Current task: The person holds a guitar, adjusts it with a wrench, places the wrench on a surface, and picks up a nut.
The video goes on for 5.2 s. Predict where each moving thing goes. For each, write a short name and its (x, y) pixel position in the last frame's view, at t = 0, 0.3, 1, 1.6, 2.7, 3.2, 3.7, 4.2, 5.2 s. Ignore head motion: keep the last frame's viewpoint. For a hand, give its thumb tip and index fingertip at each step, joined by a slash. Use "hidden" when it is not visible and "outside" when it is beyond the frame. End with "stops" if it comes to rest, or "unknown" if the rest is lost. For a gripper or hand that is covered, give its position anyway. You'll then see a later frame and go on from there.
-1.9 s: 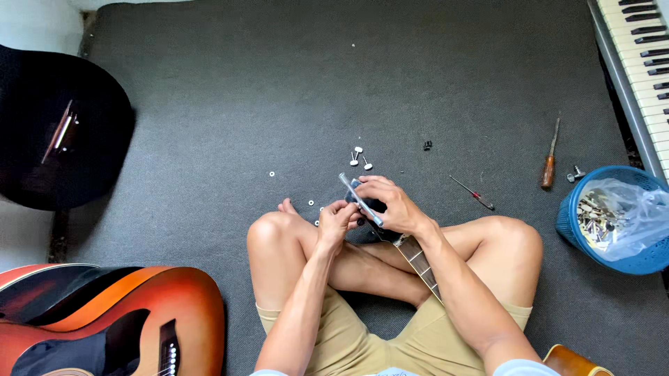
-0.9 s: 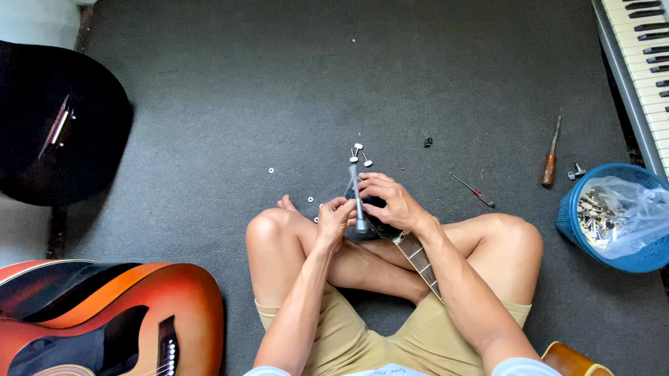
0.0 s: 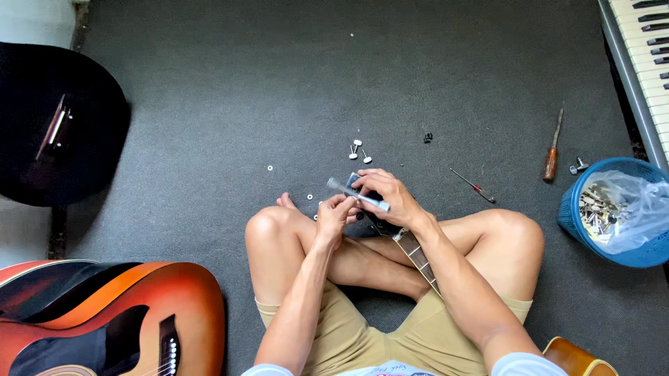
silver Y-shaped socket wrench: (359, 196) (358, 197) (360, 195) (394, 161) (382, 160) (381, 178) (364, 187) (360, 186) (354, 183)
right hand: (355, 201)/(359, 197) (355, 205)/(356, 198) (354, 207)/(352, 197) (377, 174)/(375, 169) (388, 171)/(383, 160) (385, 174)/(380, 173) (369, 182)/(366, 182) (365, 182)/(361, 181) (352, 192)/(355, 193)

